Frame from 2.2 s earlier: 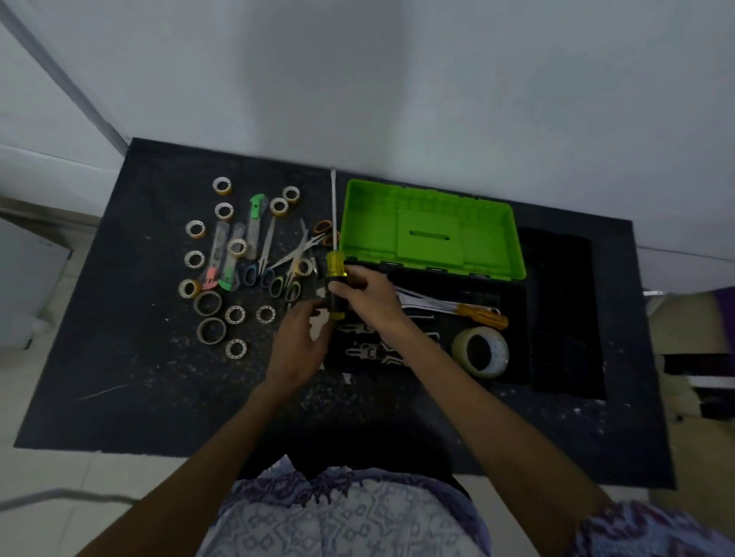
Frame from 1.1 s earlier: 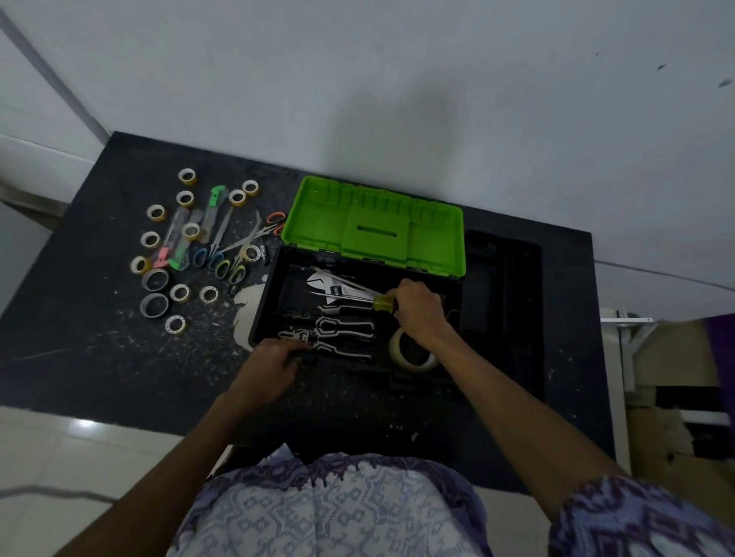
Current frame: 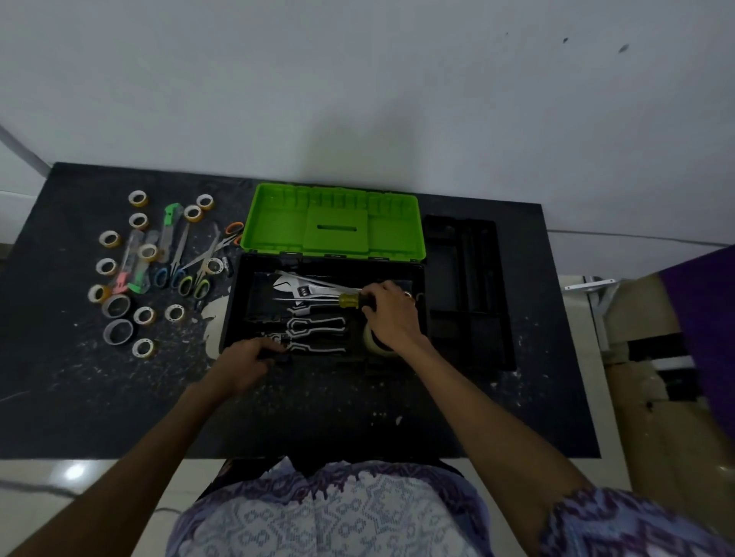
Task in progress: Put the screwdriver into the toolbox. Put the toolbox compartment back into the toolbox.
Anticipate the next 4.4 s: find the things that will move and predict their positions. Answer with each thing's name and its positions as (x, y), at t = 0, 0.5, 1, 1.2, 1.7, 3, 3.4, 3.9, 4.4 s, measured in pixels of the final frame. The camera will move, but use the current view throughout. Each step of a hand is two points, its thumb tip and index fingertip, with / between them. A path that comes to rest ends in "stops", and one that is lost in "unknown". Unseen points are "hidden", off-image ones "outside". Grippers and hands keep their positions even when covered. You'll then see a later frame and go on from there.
yellow and black screwdriver: (342, 300) (341, 302) (360, 299) stops
black toolbox compartment tray: (466, 292) (466, 292) (466, 292) (466, 292) (466, 292) (490, 278) (492, 276) (499, 275) (499, 279)
left hand: (266, 362)/(283, 349) (273, 359)/(284, 348) (352, 302)/(360, 297) (399, 296)/(409, 288) (450, 271)/(461, 266) (452, 243)/(445, 216) (450, 251)/(447, 227) (456, 278)/(445, 244) (449, 247)/(436, 228)
right hand: (365, 306)/(364, 291) (355, 309)/(358, 295) (404, 301)/(406, 289) (448, 307)/(452, 299) (473, 356)/(472, 369) (523, 346)/(547, 337) (531, 340)/(545, 332) (567, 338)/(569, 320) (567, 336)/(571, 320)

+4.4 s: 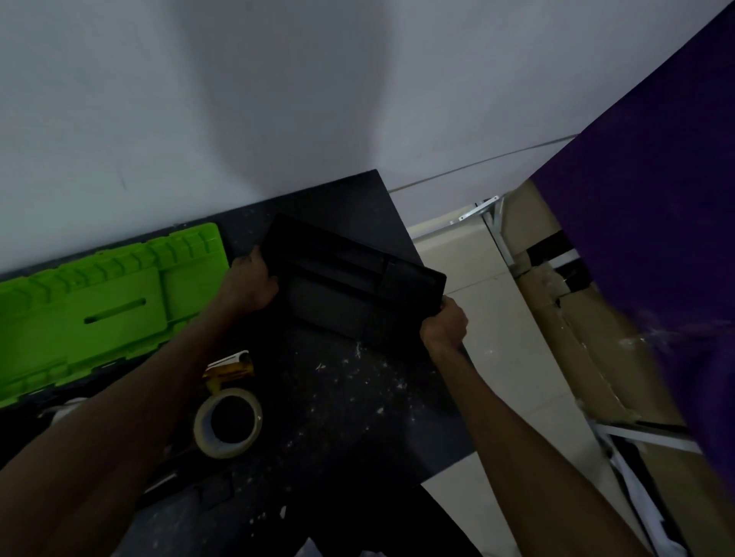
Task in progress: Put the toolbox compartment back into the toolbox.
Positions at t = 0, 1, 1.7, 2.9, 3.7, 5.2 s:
black toolbox compartment tray: (348, 287) (212, 320) (95, 444) (110, 447) (115, 446) (116, 443)
left hand: (272, 276)/(251, 255) (72, 326)/(64, 310) outside outside outside outside
right hand: (436, 325)/(437, 301) (356, 322)/(352, 290) (254, 387)/(249, 355) (265, 387)/(252, 354) (260, 378)/(248, 357) (143, 392)/(128, 380)

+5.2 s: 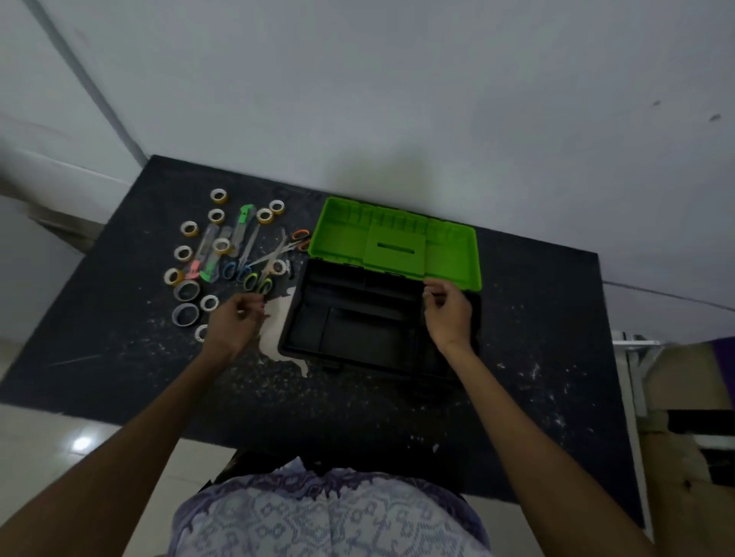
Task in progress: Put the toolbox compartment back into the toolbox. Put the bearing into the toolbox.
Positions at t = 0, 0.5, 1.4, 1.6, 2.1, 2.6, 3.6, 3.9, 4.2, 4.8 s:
small bearing-like roll: (231, 303) (231, 303) (220, 297) (226, 282) (300, 303) (300, 317) stops
small bearing-like roll: (202, 333) (202, 333) (202, 333) (202, 333) (202, 333) (202, 333) (202, 333) (202, 333) (196, 332) (283, 315)
left hand: (258, 307)/(260, 301) (172, 328)/(176, 316) (197, 307)/(208, 294) (215, 304)/(223, 293) (285, 319)/(283, 302) (284, 321)/(285, 306) (186, 333)/(191, 324) (179, 348)/(180, 335) (181, 345)/(186, 332) (273, 321)/(280, 313)
right hand: (429, 294)/(425, 283) (242, 303)/(236, 297) (216, 303)/(219, 287) (215, 283)/(230, 271) (289, 309)/(303, 293) (299, 327)/(305, 304) (216, 329)/(211, 315) (199, 343)/(202, 314) (198, 340)/(195, 324) (274, 318)/(285, 304)

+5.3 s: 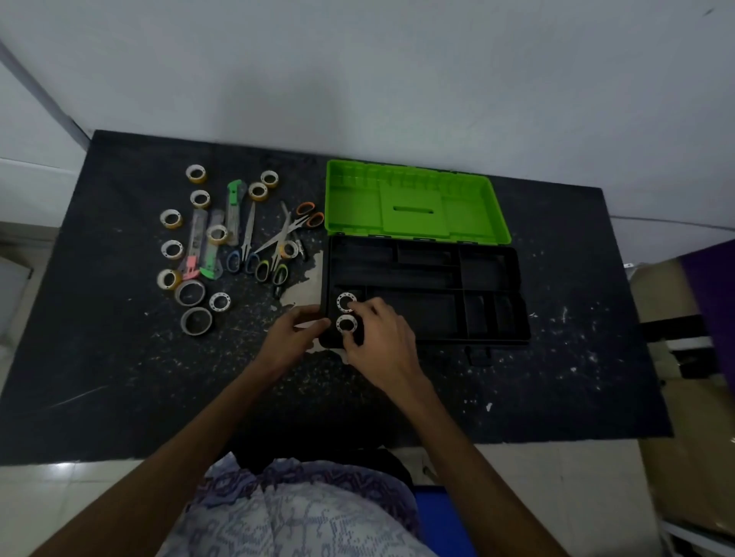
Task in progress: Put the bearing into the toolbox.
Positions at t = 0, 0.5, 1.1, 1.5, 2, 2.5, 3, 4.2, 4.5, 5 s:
small bearing-like roll: (219, 302) (219, 302) (219, 302) (219, 301) (249, 273) (324, 251) (344, 245) (347, 252) stops
left hand: (325, 319)/(321, 308) (269, 321)/(273, 307) (212, 323)/(208, 296) (212, 310)/(220, 297) (252, 272)/(252, 266) (330, 252)/(321, 243) (355, 247)/(345, 233) (341, 257)/(323, 243) (341, 257)/(324, 245) (209, 262)/(204, 254)
right hand: (345, 328)/(352, 302) (311, 310)/(305, 296) (239, 317)/(232, 287) (247, 317)/(235, 283) (258, 287)/(251, 260) (323, 261)/(328, 239) (362, 259)/(371, 235) (363, 258)/(355, 246) (368, 259)/(357, 245) (260, 243)/(249, 234)

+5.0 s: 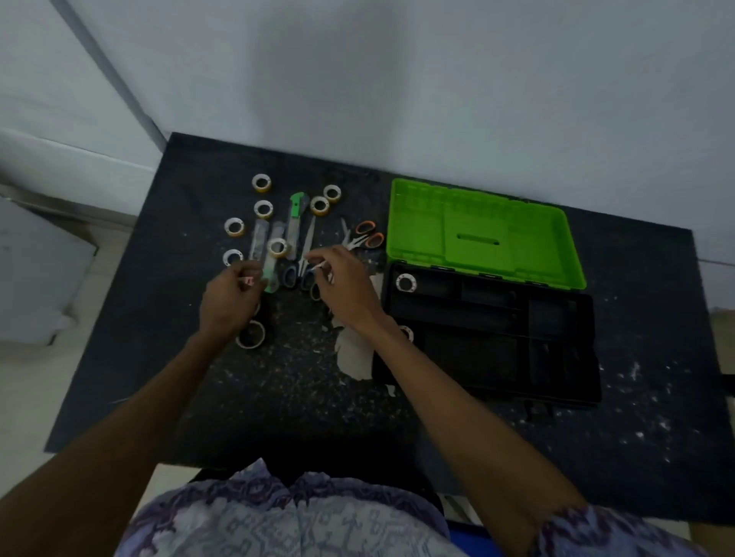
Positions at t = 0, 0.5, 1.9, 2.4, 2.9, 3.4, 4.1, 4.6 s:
small bearing-like roll: (278, 247) (272, 246) (423, 278) (423, 283) (424, 282) (420, 284) hidden hidden
left hand: (264, 279)/(260, 269) (276, 257)/(264, 233) (427, 289)/(427, 268) (425, 291)/(426, 265) (393, 295)/(407, 265) (391, 296)/(409, 265) (296, 258)/(296, 235) (300, 259)/(292, 220)
right hand: (318, 267)/(308, 256) (290, 274)/(301, 237) (455, 275)/(460, 248) (447, 282)/(452, 254) (428, 278)/(444, 253) (430, 283)/(439, 259) (349, 232)/(342, 218) (319, 210)/(306, 195)

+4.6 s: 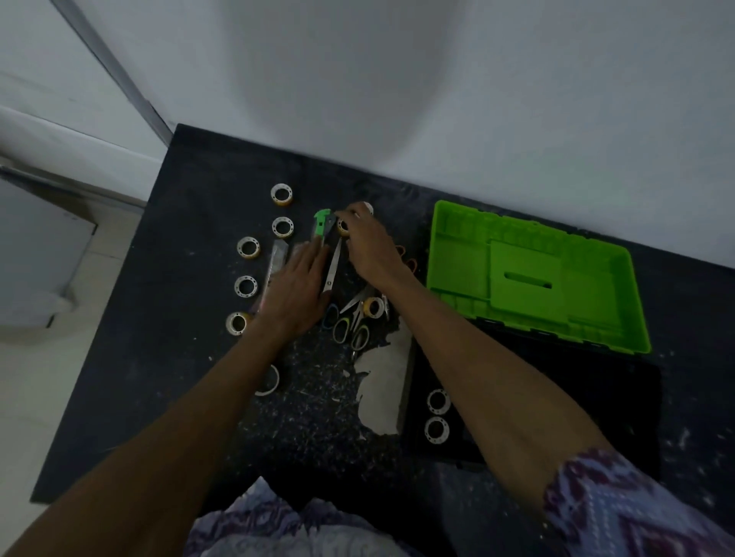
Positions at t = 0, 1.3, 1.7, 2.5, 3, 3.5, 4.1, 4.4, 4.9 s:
small bearing-like roll: (345, 226) (496, 338) (498, 345) (492, 347) (489, 345) (497, 352) (498, 351) (497, 352) (491, 345)
left hand: (329, 294)/(322, 246) (441, 351)/(423, 311) (440, 352)/(424, 311) (441, 354)/(425, 312) (438, 353)/(422, 313) stops
right hand: (354, 237)/(340, 217) (483, 347)/(502, 325) (485, 353)/(508, 331) (491, 340)/(488, 341) (486, 343)/(492, 343) (504, 347)/(507, 344) (456, 360)/(459, 344) (504, 351)/(502, 348) (486, 342)/(486, 340)

